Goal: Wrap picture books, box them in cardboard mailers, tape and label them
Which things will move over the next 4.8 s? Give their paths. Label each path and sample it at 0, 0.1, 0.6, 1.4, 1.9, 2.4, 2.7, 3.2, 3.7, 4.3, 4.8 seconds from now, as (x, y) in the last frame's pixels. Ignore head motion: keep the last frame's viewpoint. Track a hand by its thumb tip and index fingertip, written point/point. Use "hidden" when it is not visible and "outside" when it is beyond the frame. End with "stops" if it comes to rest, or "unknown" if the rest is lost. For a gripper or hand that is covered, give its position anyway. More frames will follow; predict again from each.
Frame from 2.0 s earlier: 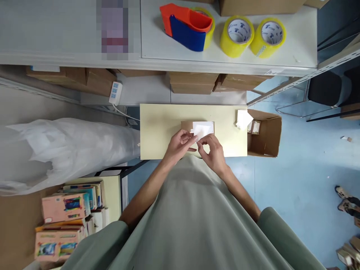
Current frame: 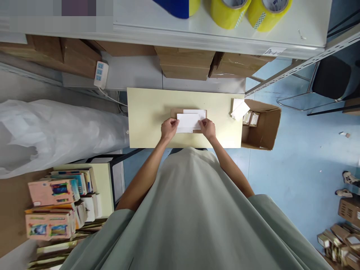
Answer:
white shipping label: (188, 123) (188, 123) (189, 123) (188, 123) (189, 124) (187, 125) (188, 124) (187, 128) hidden hidden (263, 145)
small cardboard mailer box: (189, 120) (189, 120) (189, 120) (189, 120) (189, 120) (189, 120) (189, 120) (190, 123) (197, 140) (227, 147) (264, 154)
left hand: (178, 120)/(178, 123) (178, 120)/(178, 123) (178, 120)/(179, 123) (189, 130)/(188, 118) (189, 134)/(186, 120) (182, 137)/(180, 120) (184, 133)/(182, 116) (177, 136)/(176, 130) (183, 137)/(183, 132) (213, 141)/(209, 133) (252, 154)/(249, 144)
right hand: (199, 121)/(199, 124) (199, 121)/(199, 124) (199, 122)/(199, 124) (188, 129)/(190, 118) (189, 133)/(192, 121) (190, 132)/(193, 120) (191, 127)/(194, 116) (211, 131)/(208, 129) (216, 147)/(215, 142) (246, 161)/(236, 152) (277, 166)/(267, 160)

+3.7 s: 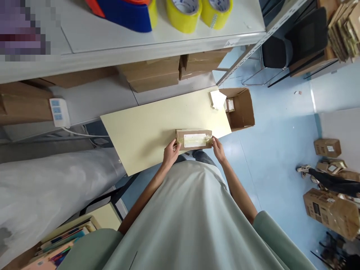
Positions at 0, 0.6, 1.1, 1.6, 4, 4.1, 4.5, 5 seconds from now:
white shipping label: hidden hidden (249, 122) (254, 114) hidden hidden hidden hidden
small cardboard mailer box: (194, 140) (223, 135) (253, 129) (258, 118) (211, 120) stops
left hand: (181, 142)/(178, 138) (209, 135)/(202, 129) (244, 133)/(238, 126) (251, 122)/(246, 117) (227, 118)/(224, 117) (232, 118)/(229, 117) (255, 115)/(252, 113) (274, 123)/(266, 121)
right hand: (213, 138)/(210, 135) (242, 140)/(230, 136) (266, 135)/(256, 133) unknown

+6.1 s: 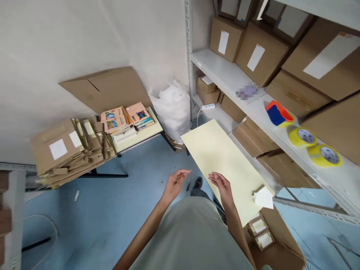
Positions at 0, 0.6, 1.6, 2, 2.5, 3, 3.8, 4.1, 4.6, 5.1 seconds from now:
pink picture book with dark cover picture: (139, 113) (139, 113) (136, 115) (151, 110) (197, 123) (226, 141) (225, 141) (225, 140) (223, 137) (223, 137)
left hand: (188, 173)/(190, 173) (159, 132)/(163, 137) (141, 120)/(146, 118) (152, 106)/(155, 111) (193, 118)/(195, 122) (213, 137)/(216, 135) (218, 146)/(219, 145) (215, 151)/(220, 148) (216, 135)/(214, 141) (217, 141)/(217, 143)
right hand: (216, 174)/(211, 174) (187, 131)/(188, 137) (152, 106)/(157, 113) (160, 109)/(164, 117) (207, 127)/(202, 130) (227, 151)/(226, 151) (224, 149)/(224, 147) (223, 143)/(220, 143) (228, 142)/(223, 142) (222, 141)/(221, 141)

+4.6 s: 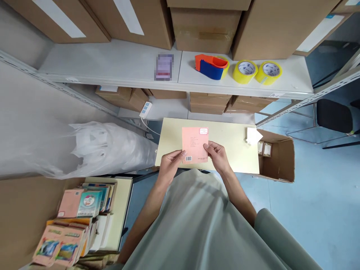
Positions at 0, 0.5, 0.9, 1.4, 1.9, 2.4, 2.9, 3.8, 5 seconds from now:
pink picture book with dark cover picture: (195, 145) (194, 142) (195, 147) (191, 149) (191, 151) (187, 152) (184, 152) (189, 151) (181, 147)
left hand: (188, 151)/(190, 151) (194, 153)/(194, 149) (194, 153)/(191, 147) (183, 150)/(182, 148) (180, 151)/(180, 151) (177, 153)/(168, 155) (174, 155)/(175, 150) (177, 149)/(181, 151) (184, 148)/(185, 143)
right hand: (204, 144)/(199, 145) (198, 147)/(196, 143) (202, 147)/(199, 152) (201, 147)/(197, 149) (201, 148)/(199, 147) (200, 149)/(198, 146) (199, 152)/(195, 148) (202, 147)/(199, 149) (183, 157)/(179, 158)

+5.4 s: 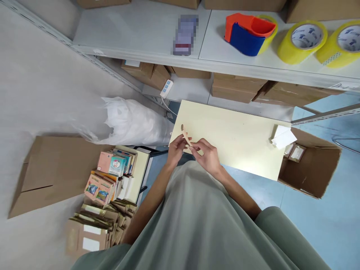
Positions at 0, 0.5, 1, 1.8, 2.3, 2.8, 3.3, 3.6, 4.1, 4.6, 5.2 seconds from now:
pink picture book with dark cover picture: (187, 139) (187, 134) (187, 120) (187, 116) stops
white foam wrapping sheet: hidden hidden hidden hidden hidden hidden (88, 119) (70, 119) (58, 116) (85, 96) (156, 111)
left hand: (189, 140)/(189, 136) (176, 134)/(177, 131) (176, 125)/(180, 122) (137, 126)/(143, 122) (113, 122)/(113, 116) unknown
right hand: (190, 147)/(187, 147) (192, 134)/(192, 137) (190, 125)/(190, 123) (156, 123)/(161, 123) (115, 121)/(124, 121) (112, 122)/(121, 121) (93, 120)/(105, 120) (73, 123)/(81, 117) (52, 110)/(78, 114) (94, 102)/(119, 93) (152, 118)/(165, 113)

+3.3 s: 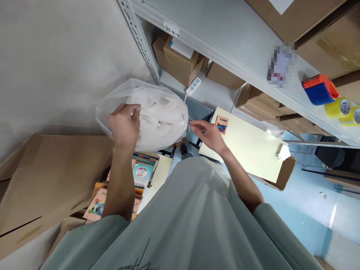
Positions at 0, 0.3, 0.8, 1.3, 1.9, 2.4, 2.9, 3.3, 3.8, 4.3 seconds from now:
white foam wrapping sheet: (142, 114) (155, 120) (170, 119) (222, 107) (260, 132) (273, 149) (272, 149) (257, 151) (248, 149) (253, 153)
left hand: (139, 109)/(142, 107) (152, 112)/(153, 113) (174, 117)/(165, 101) (226, 117)/(215, 118) (265, 148)/(266, 143) (281, 150)/(272, 145) (281, 142)/(273, 142) (273, 140)/(273, 135) (237, 154)/(236, 146) (240, 150)/(239, 142)
right hand: (190, 127)/(187, 125) (172, 128)/(170, 119) (180, 115)/(181, 118) (237, 119)/(238, 108) (270, 141)/(258, 132) (284, 153)/(270, 149) (283, 158)/(272, 157) (266, 159)/(260, 160) (262, 158)/(258, 161) (274, 159)/(269, 161)

